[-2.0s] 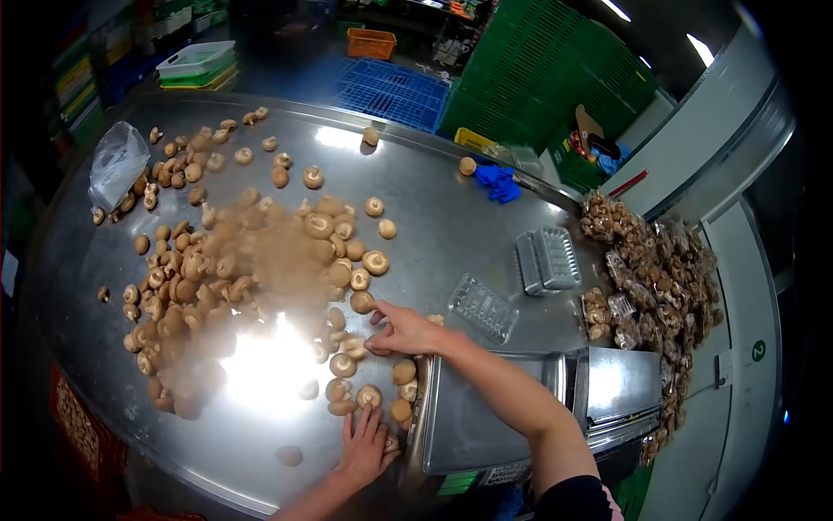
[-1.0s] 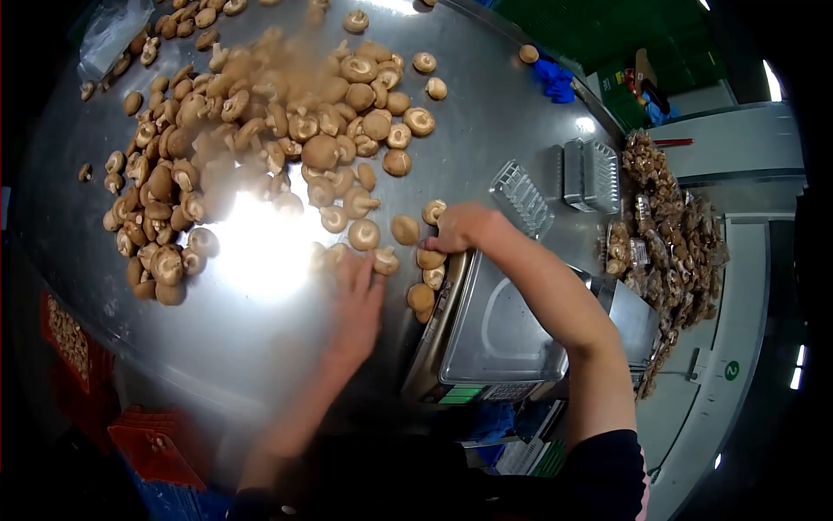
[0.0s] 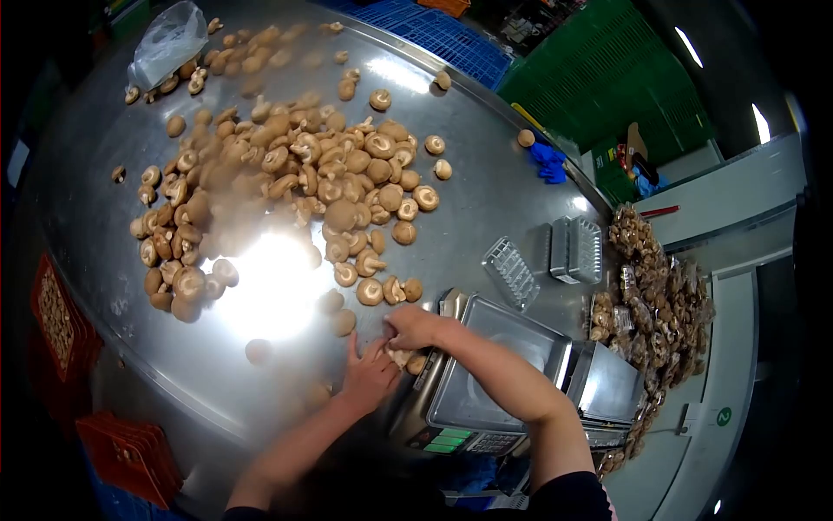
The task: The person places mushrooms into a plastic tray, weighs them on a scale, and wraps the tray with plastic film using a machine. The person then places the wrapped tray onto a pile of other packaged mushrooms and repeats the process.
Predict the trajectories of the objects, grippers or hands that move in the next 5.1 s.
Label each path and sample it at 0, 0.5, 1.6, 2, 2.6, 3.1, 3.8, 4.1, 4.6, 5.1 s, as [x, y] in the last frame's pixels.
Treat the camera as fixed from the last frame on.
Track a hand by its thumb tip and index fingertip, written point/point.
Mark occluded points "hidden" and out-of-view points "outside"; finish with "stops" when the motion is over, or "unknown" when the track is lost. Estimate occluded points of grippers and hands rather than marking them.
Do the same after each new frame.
clear plastic tray: [510, 274] [510, 274] [510, 274] [510, 274] [510, 274] [507, 272] [509, 274] [506, 274] [493, 336] [332, 468]
heap of loose mushrooms: [273, 182] [273, 182] [304, 197] [265, 209] [251, 213] stops
left hand: [395, 376]/[398, 363] [361, 379]/[359, 363] [402, 140]/[398, 129] [361, 190]/[360, 189] [202, 308]/[180, 277] [314, 404]/[280, 364] [359, 446]/[358, 413] [326, 399]/[331, 387] [329, 409]/[327, 390] [288, 460]/[299, 462]
right hand: [390, 347]/[391, 335] [405, 380]/[401, 352] [409, 149]/[416, 137] [362, 211]/[375, 195] [372, 280]/[378, 241] [496, 283]/[515, 244] [494, 284]/[515, 245] [495, 286]/[517, 248] [488, 357]/[509, 275] [390, 451]/[345, 459]

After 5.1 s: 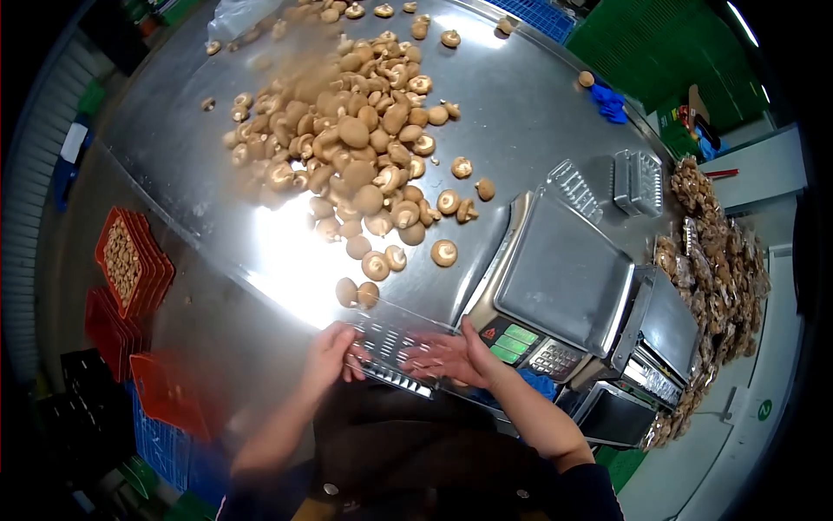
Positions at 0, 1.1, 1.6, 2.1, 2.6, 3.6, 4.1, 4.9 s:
clear plastic tray: [394, 346] [358, 204] [358, 219] [403, 233] [566, 282] [567, 290] [567, 290] [572, 294]
large brown mushroom: [462, 374] [462, 374] [462, 374] [462, 374] [462, 374] [463, 374] [570, 342] [575, 308]
round brown mushroom: [444, 253] [444, 253] [444, 253] [444, 253] [444, 253] [440, 236] [505, 270] [578, 280]
left hand: [351, 330]/[361, 336] [320, 206]/[322, 194] [324, 237]/[323, 228] [362, 264]/[362, 238] [526, 291]/[531, 269] [445, 275]/[459, 250] [513, 273]/[515, 258] [589, 286]/[584, 258]
right hand: [457, 317]/[409, 338] [394, 202]/[395, 192] [398, 235]/[402, 220] [460, 252]/[465, 229] [593, 312]/[603, 305] [470, 389]/[469, 362] [579, 352]/[582, 331] [592, 302]/[605, 281]

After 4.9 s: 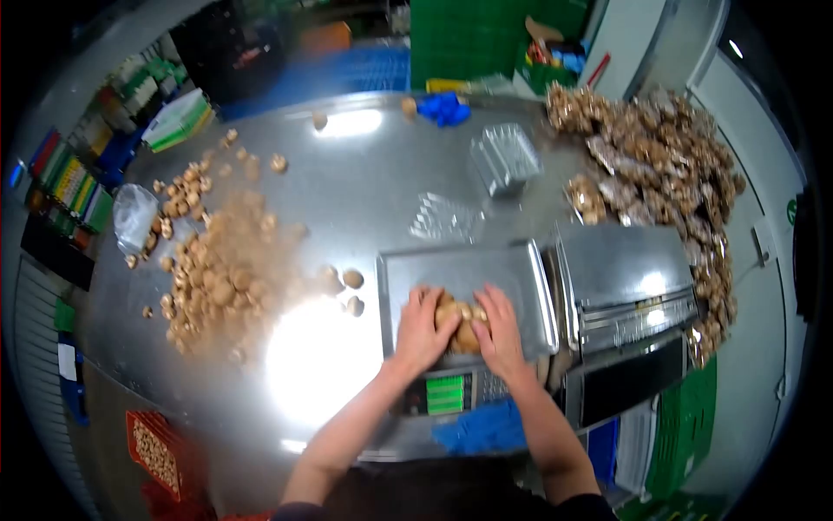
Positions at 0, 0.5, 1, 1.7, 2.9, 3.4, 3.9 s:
clear plastic tray: [458, 326] [462, 330] [461, 332] [457, 341] [458, 342] [460, 342] [465, 343]
small brown mushroom: hidden hidden hidden [307, 322] [517, 318] [509, 321] [508, 326]
left hand: [455, 314]/[439, 291] [454, 324]/[439, 303] [457, 324]/[441, 304] [314, 330]/[309, 316] [410, 354]/[398, 336] [410, 336]/[410, 330] [409, 332]/[410, 333]
right hand: [474, 324]/[480, 294] [473, 332]/[486, 293] [473, 330]/[479, 302] [542, 357]/[533, 340] [517, 329]/[526, 306] [513, 326]/[514, 311] [523, 318]/[513, 311]

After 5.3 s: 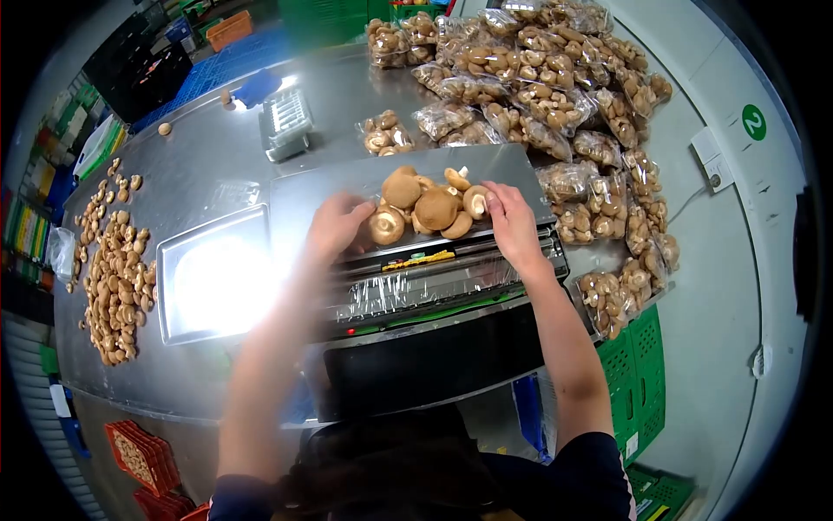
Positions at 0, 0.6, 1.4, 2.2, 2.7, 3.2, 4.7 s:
clear plastic tray: [423, 208] [437, 202] [432, 205] [432, 205] [442, 229] [433, 363] [400, 479]
large brown mushroom: [436, 208] [439, 206] [437, 209] [437, 209] [451, 252] [438, 384] hidden
small brown mushroom: [478, 201] [480, 192] [477, 200] [477, 200] [499, 236] [479, 369] hidden
clear plastic wrapping film: [416, 289] [416, 289] [416, 289] [435, 238] [440, 236] [428, 367] [392, 478]
left hand: [370, 204]/[366, 209] [429, 209]/[413, 163] [394, 203]/[369, 156] [233, 259]/[255, 253] [374, 207]/[366, 216] [363, 347]/[359, 348] [397, 450]/[444, 445]
right hand: [490, 195]/[486, 183] [489, 203]/[489, 183] [505, 209]/[505, 190] [608, 198]/[591, 189] [498, 187]/[502, 204] [488, 337]/[492, 334] [468, 438]/[444, 430]

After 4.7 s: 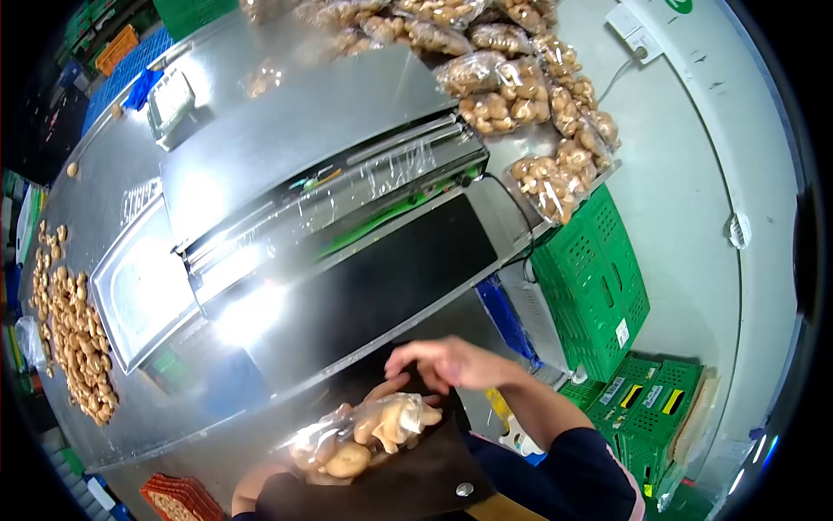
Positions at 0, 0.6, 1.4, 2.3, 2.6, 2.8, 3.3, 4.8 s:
clear plastic tray: [364, 434] [568, 185] hidden hidden hidden hidden hidden hidden
clear plastic tray: [141, 199] [141, 199] [141, 199] [140, 204] [122, 217] [114, 219] [88, 405] [94, 384]
clear plastic wrapping film: [364, 434] [568, 185] hidden hidden hidden hidden hidden hidden
left hand: [349, 402]/[403, 382] [341, 351]/[360, 356] [196, 406]/[204, 402] [130, 424]/[133, 422] [126, 401]/[130, 399] [117, 398]/[122, 396] [85, 405]/[86, 405] [97, 406]/[96, 399]
right hand: [418, 367]/[392, 364] [618, 198]/[589, 205] [184, 200]/[177, 191] [148, 223]/[138, 186] [130, 230]/[118, 194] [122, 229]/[109, 196] [77, 400]/[89, 401] [93, 359]/[95, 351]

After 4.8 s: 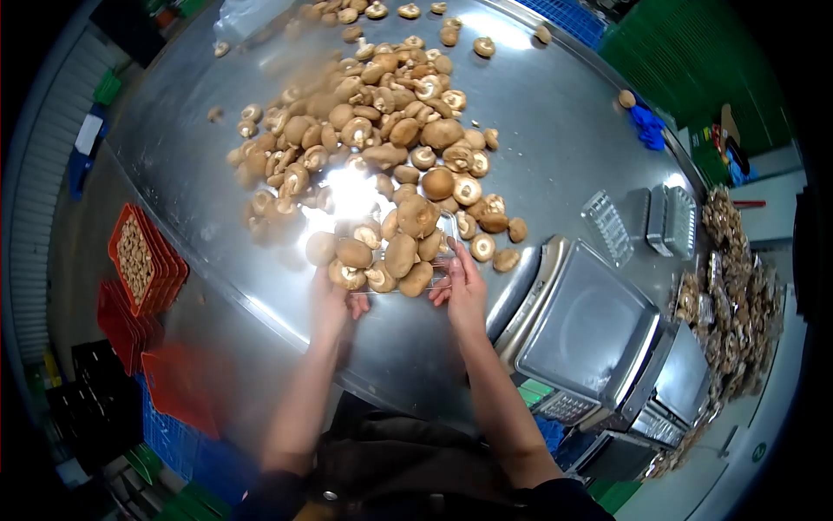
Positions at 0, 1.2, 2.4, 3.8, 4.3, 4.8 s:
clear plastic tray: [391, 254] [596, 354] [589, 358] [590, 365] [594, 368] [600, 378]
oval brown mushroom: hidden hidden hidden [536, 451] [499, 425] [637, 408]
left hand: [347, 270]/[349, 256] [555, 343]/[571, 313] [586, 376]/[609, 340] [587, 391]/[616, 348] [593, 389]/[619, 344] [577, 398]/[619, 351]
right hand: [455, 258]/[451, 241] [628, 354]/[642, 341] [597, 375]/[615, 350] [556, 426]/[586, 410] [481, 433]/[491, 413] [615, 403]/[642, 387]

